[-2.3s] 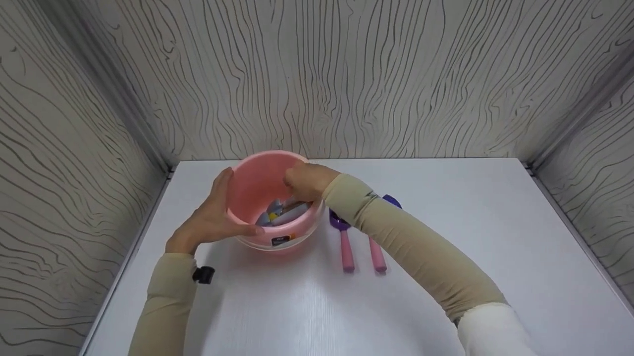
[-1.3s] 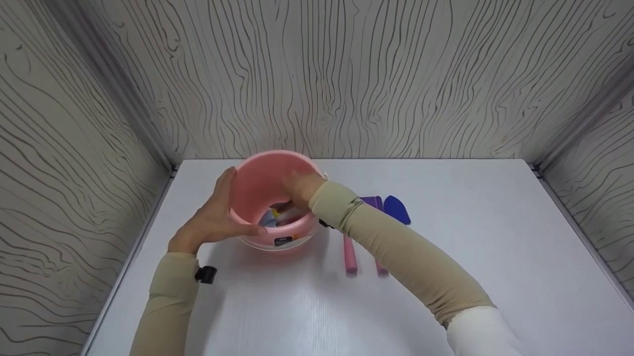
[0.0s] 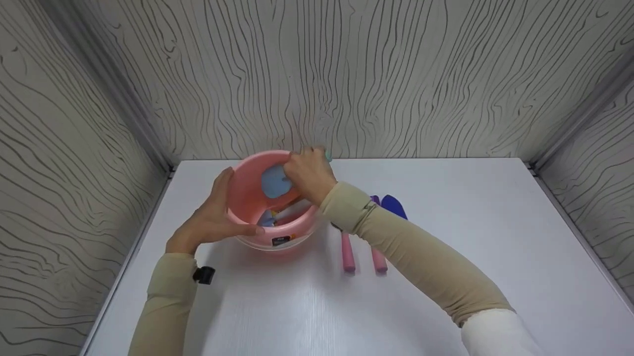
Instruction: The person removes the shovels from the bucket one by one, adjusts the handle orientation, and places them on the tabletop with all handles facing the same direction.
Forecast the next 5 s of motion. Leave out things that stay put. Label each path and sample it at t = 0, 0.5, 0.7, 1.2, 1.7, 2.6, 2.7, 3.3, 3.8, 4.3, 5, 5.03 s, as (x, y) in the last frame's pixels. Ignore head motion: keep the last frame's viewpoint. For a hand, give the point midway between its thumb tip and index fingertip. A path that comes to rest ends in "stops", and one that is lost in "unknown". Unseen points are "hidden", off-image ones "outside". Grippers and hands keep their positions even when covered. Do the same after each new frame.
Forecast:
light blue shovel with rounded blade: (290, 175) (305, 158) (316, 155) (354, 157) (389, 177) (414, 208) (415, 210) (423, 217) (425, 218) stops
right hand: (305, 184) (329, 169) (346, 169) (376, 179) (409, 200) (429, 229) (430, 231) (436, 237) (439, 240) (439, 235) (411, 196) (409, 194)

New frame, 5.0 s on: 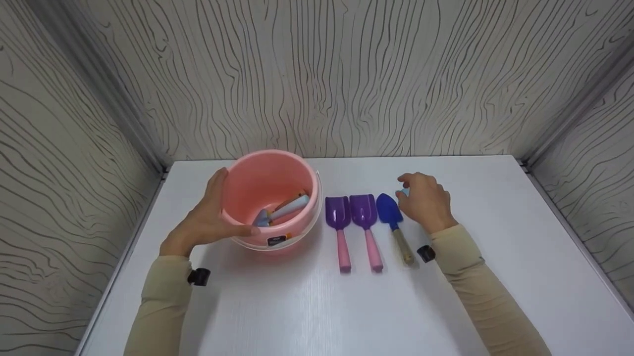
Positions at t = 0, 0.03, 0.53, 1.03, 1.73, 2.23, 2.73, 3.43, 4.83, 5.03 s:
yellow shovel with wooden handle: (275, 210) (275, 210) (275, 210) (275, 210) (275, 210) (274, 211) (275, 209) (272, 199) (294, 173) (306, 169)
right hand: (406, 194) (404, 192) (351, 165) (297, 185) (281, 221) (286, 219) (284, 219) (287, 208) (311, 188) (325, 186)

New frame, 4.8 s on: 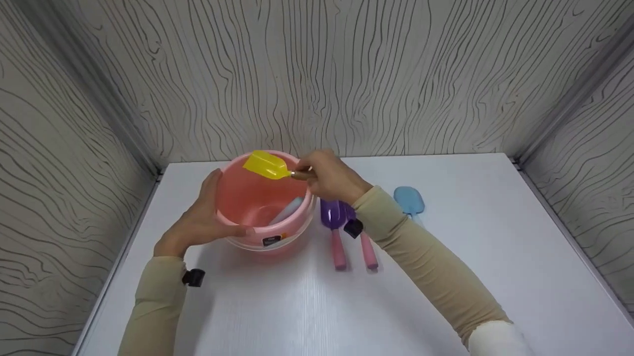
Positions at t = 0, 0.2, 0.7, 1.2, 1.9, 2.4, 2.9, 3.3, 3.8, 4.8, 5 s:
yellow shovel with wooden handle: (288, 173) (300, 170) (348, 165) (381, 167) (405, 185) (420, 193) (431, 200) (438, 208) (444, 212) (440, 214) (437, 202)
right hand: (306, 188) (319, 186) (364, 181) (400, 184) (420, 201) (434, 209) (445, 217) (450, 222) (455, 226) (454, 225) (452, 220)

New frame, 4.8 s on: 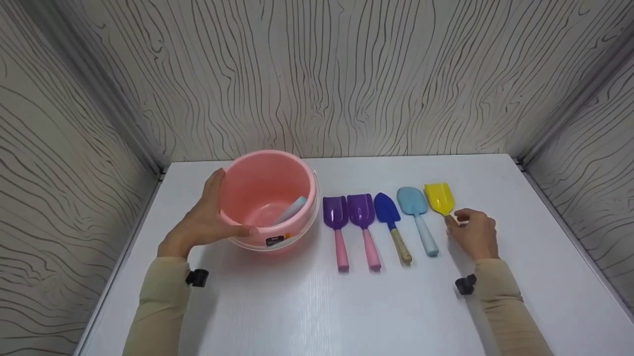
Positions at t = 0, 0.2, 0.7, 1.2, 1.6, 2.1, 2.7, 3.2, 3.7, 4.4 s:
light blue pointed trowel: (283, 216) (283, 216) (283, 216) (283, 216) (283, 216) (283, 216) (283, 216) (275, 222) (274, 218) (275, 206)
right hand: (456, 226) (455, 221) (421, 188) (373, 155) (339, 152) (289, 188) (284, 223) (296, 230) (284, 221) (289, 206)

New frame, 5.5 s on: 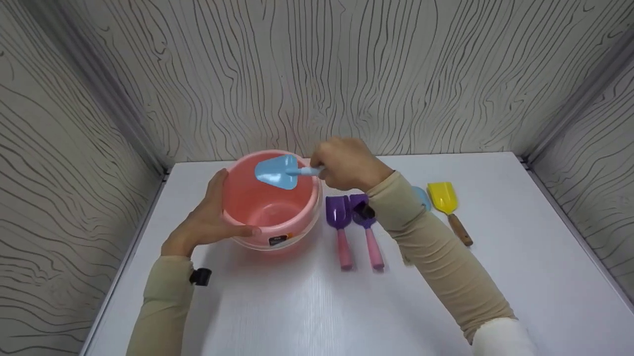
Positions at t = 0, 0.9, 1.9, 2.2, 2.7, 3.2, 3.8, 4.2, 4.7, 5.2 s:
light blue pointed trowel: (295, 172) (364, 148) (425, 156) (434, 162) (448, 174) (454, 180) (461, 188) (466, 193) (474, 203) hidden
right hand: (325, 181) (390, 165) (445, 175) (455, 181) (466, 191) (473, 198) (478, 205) (483, 211) (491, 219) unknown

